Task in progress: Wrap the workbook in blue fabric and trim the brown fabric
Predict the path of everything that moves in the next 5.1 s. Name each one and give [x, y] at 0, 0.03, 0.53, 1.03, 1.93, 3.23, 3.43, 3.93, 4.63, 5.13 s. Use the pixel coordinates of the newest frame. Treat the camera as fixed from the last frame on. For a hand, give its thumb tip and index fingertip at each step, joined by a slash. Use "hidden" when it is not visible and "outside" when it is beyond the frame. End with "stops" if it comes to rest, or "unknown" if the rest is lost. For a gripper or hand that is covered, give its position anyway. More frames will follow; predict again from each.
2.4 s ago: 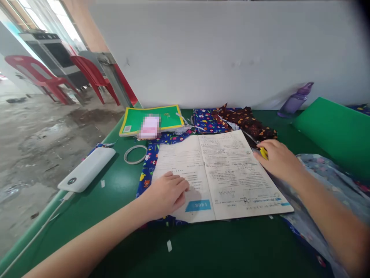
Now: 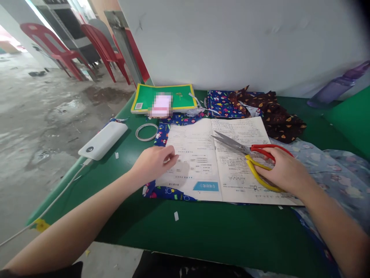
thin white tape roll: [147, 132] [147, 132] [147, 132] [147, 131] [186, 141] [189, 141] [190, 141] [187, 139] [184, 142] [192, 147]
left hand: [177, 157]/[171, 159] [176, 158]/[169, 160] [159, 152]/[152, 153] [147, 138]/[145, 140] [190, 153]/[189, 152] [188, 154]/[190, 149] [184, 151]/[187, 150] [188, 154]/[184, 153] [190, 155]/[182, 156] [189, 153]/[187, 151]
right hand: [253, 164]/[260, 151] [253, 164]/[260, 151] [252, 163]/[254, 150] [252, 158]/[259, 152] [199, 147]/[189, 137] [200, 148]/[197, 141] [201, 147]/[199, 136] [200, 153]/[195, 136] [197, 155]/[189, 145] [204, 145]/[201, 143]

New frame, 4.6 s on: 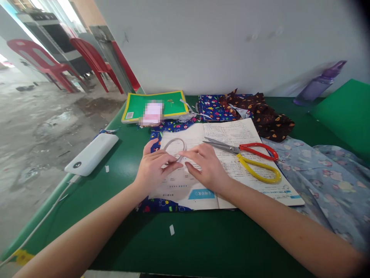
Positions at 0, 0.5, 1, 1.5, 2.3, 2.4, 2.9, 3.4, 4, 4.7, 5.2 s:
thin white tape roll: [175, 150] [184, 155] [186, 152] [167, 150] [166, 151] [166, 151] [172, 151] [172, 155] [144, 136] [131, 138] [133, 139]
left hand: [182, 164]/[174, 165] [181, 161]/[179, 159] [182, 163]/[176, 165] [181, 162]/[171, 166] [179, 161]/[171, 166] [179, 161]/[172, 166] [180, 164]/[178, 164] [178, 165]/[175, 170] [144, 140]/[144, 148] [136, 143]/[138, 139] [156, 146]/[154, 138]
right hand: [189, 163]/[180, 153] [195, 152]/[192, 150] [198, 150]/[196, 139] [189, 166]/[182, 158] [188, 168]/[181, 151] [189, 168]/[182, 152] [186, 163]/[185, 164] [184, 168]/[184, 169] [183, 176]/[181, 177] [185, 176]/[183, 177] [187, 178]/[183, 153]

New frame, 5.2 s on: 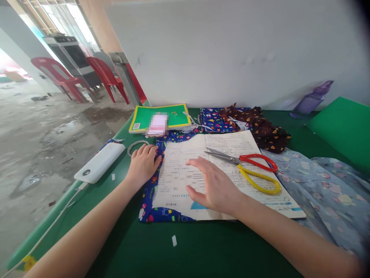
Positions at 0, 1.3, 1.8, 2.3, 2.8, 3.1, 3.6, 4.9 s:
open workbook: [213, 171] [219, 174] [218, 175] [222, 175] [224, 175] [224, 175] [224, 175] [217, 172]
dark blue patterned fabric cover: [151, 183] [162, 170] [163, 172] [167, 171] [169, 172] [169, 172] [169, 172] [160, 170]
left hand: [160, 156]/[159, 148] [220, 222]/[219, 207] [217, 217]/[221, 208] [213, 216]/[215, 217] [212, 219]/[216, 221] [211, 221]/[218, 220] [212, 233]/[209, 218] [204, 222]/[201, 225]
right hand: [190, 187]/[187, 163] [236, 217]/[215, 185] [237, 216]/[217, 186] [241, 211]/[226, 185] [242, 210]/[229, 185] [242, 210]/[231, 185] [242, 210]/[233, 183] [240, 210]/[227, 189]

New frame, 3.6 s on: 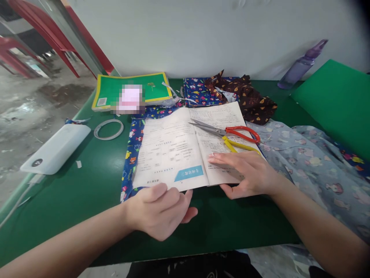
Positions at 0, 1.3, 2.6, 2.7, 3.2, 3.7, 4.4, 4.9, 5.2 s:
dark blue patterned fabric cover: [132, 151] [123, 150] [129, 148] [130, 149] [129, 148] [125, 149] [122, 150] [125, 148] [127, 149]
left hand: [193, 208]/[190, 195] [186, 198]/[183, 201] [187, 200]/[186, 195] [187, 199]/[186, 195] [186, 198]/[185, 195] [194, 196]/[198, 187] [197, 190]/[201, 180] [200, 191]/[201, 178] [204, 194]/[202, 179]
right hand: [224, 182]/[215, 157] [222, 183]/[209, 164] [216, 187]/[199, 163] [216, 185]/[200, 162] [215, 188]/[199, 164] [219, 195]/[200, 164] [222, 189]/[200, 164] [225, 189]/[201, 164] [225, 189]/[202, 165]

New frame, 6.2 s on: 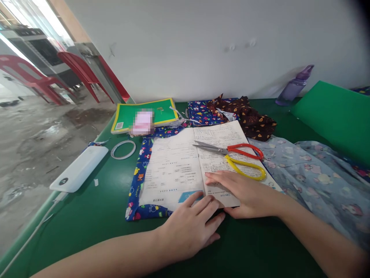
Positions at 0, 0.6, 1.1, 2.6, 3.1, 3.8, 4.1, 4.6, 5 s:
dark blue patterned fabric cover: [140, 169] [141, 169] [140, 169] [142, 171] [140, 179] [145, 172] [145, 172] [147, 163] [147, 163]
small white piece of tape: hidden hidden hidden hidden hidden hidden hidden [222, 170] [201, 189]
left hand: [221, 236]/[225, 214] [221, 236]/[225, 211] [220, 235]/[226, 212] [210, 211]/[210, 188] [209, 222]/[211, 198] [217, 207]/[216, 185] [209, 212]/[207, 188] [168, 187]/[170, 187] [179, 194]/[181, 194]
right hand: [230, 209]/[207, 179] [232, 208]/[207, 180] [232, 208]/[207, 180] [236, 211]/[208, 181] [240, 223]/[206, 195] [245, 207]/[215, 181] [245, 206]/[218, 179] [238, 208]/[221, 173] [206, 179]/[202, 189]

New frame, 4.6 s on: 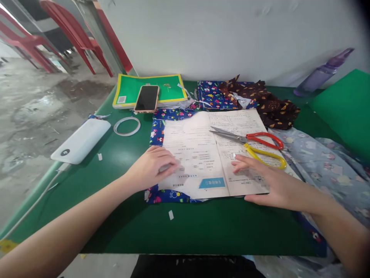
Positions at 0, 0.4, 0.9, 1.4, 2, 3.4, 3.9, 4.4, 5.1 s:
dark blue patterned fabric cover: [156, 137] [156, 137] [156, 137] [156, 137] [157, 146] stops
small white piece of tape: [234, 156] [212, 173] [205, 163] [201, 165] [201, 177] hidden hidden hidden hidden
left hand: [177, 168]/[178, 168] [189, 176]/[190, 176] [196, 166]/[202, 165] [192, 167]/[194, 169] [193, 211]/[190, 191] [193, 199]/[184, 200] [194, 199]/[182, 202] [192, 197]/[180, 201] [192, 200]/[184, 199]
right hand: [247, 194]/[234, 159] [219, 164]/[213, 173] [208, 158]/[208, 166] [207, 176]/[203, 164] [208, 174]/[209, 176] [198, 214]/[198, 202] [198, 202]/[205, 208] [200, 200]/[210, 204] [200, 202]/[206, 202]

